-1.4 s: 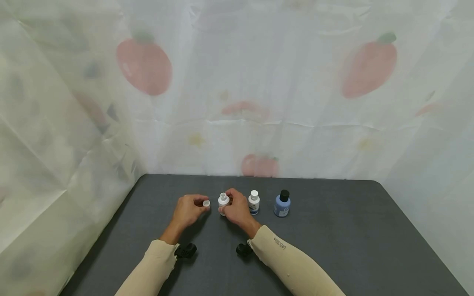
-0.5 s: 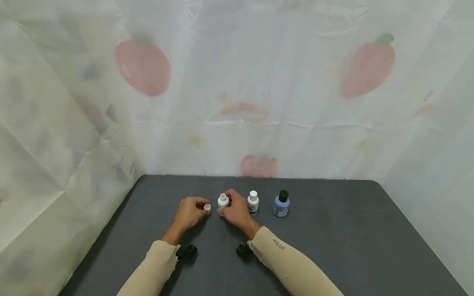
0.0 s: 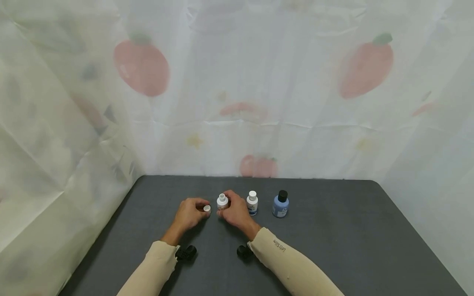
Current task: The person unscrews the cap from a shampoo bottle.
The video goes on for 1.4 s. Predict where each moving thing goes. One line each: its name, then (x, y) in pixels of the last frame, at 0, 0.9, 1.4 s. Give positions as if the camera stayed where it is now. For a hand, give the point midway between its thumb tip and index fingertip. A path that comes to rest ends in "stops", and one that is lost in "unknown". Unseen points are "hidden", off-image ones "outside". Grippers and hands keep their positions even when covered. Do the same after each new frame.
left hand: (204, 210) (209, 195) (219, 192)
right hand: (214, 205) (215, 195) (222, 193)

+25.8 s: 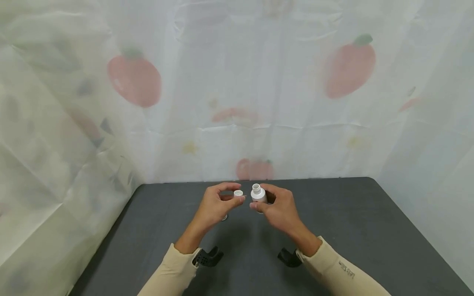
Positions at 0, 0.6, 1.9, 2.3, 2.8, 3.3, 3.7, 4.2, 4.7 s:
white shampoo bottle with blue label: (259, 198) (257, 196) (254, 200) (255, 202) (254, 203) (254, 207) (253, 208) stops
small white screw cap: (238, 194) (240, 194) (239, 196) (239, 197) (239, 200) (240, 203) (241, 205) stops
left hand: (239, 194) (239, 193) (238, 196) (238, 197) (237, 200) (237, 203) (237, 204) (238, 206) (238, 208)
right hand: (247, 197) (246, 195) (245, 198) (245, 199) (244, 201) (245, 205) (244, 206) (244, 208) (244, 211)

